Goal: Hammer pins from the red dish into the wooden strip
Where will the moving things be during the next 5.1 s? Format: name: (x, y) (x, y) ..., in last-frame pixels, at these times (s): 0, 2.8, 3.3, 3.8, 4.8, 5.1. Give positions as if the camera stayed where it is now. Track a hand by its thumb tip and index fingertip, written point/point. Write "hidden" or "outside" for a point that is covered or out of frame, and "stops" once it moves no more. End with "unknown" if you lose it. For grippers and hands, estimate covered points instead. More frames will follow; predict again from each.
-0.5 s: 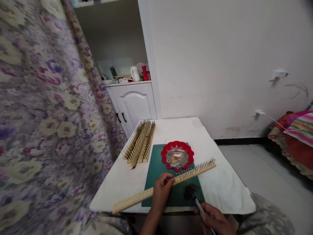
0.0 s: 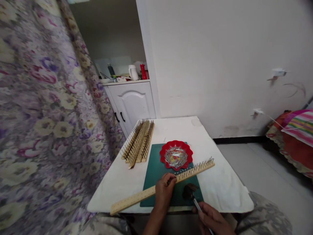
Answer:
claw hammer: (197, 204) hidden hidden (197, 203) (202, 199) (200, 201)
small metal pin: hidden hidden (172, 156) (179, 190) (172, 181) (172, 176)
left hand: (175, 179)/(176, 181) (173, 160)/(175, 162) (173, 157)/(174, 157) (176, 185)/(172, 186) (172, 184)/(173, 187) (171, 176)/(172, 178)

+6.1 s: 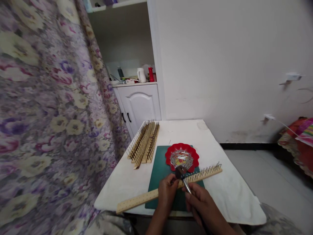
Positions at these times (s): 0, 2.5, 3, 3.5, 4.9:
claw hammer: (187, 187) hidden (207, 208) (210, 206) (210, 206)
small metal pin: hidden (173, 168) (186, 189) (202, 217) (180, 184)
left hand: (177, 180)/(179, 183) (173, 172)/(174, 176) (197, 229)/(198, 231) (200, 218)/(200, 218) (178, 183)/(181, 186)

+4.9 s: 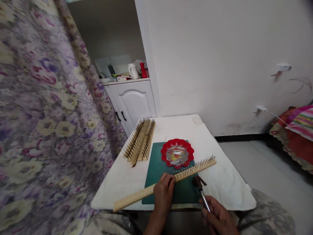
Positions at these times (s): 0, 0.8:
claw hammer: (203, 198) (182, 188)
right hand: (202, 206)/(200, 204) (182, 194)/(182, 196)

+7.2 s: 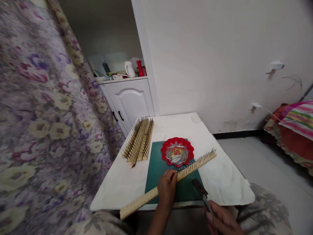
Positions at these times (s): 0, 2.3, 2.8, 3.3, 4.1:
claw hammer: (206, 202) hidden hidden (199, 198) (200, 199)
small metal pin: hidden hidden hidden (173, 163) (178, 175)
left hand: (176, 174)/(178, 176) (174, 156)/(175, 157) (175, 157)/(176, 157) (173, 166)/(173, 166) (177, 176)/(179, 178)

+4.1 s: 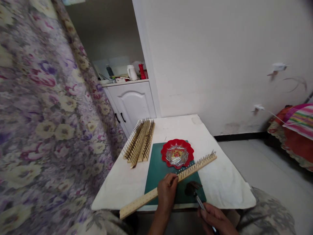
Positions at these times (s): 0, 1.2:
claw hammer: (199, 201) (185, 186)
right hand: (201, 210)/(200, 219) (185, 191)/(187, 201)

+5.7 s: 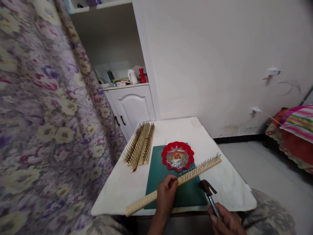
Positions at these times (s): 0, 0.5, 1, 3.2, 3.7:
left hand: (176, 181)/(178, 183) (177, 176)/(178, 179) (177, 178)/(179, 179) (171, 162)/(173, 162) (171, 160)/(172, 161)

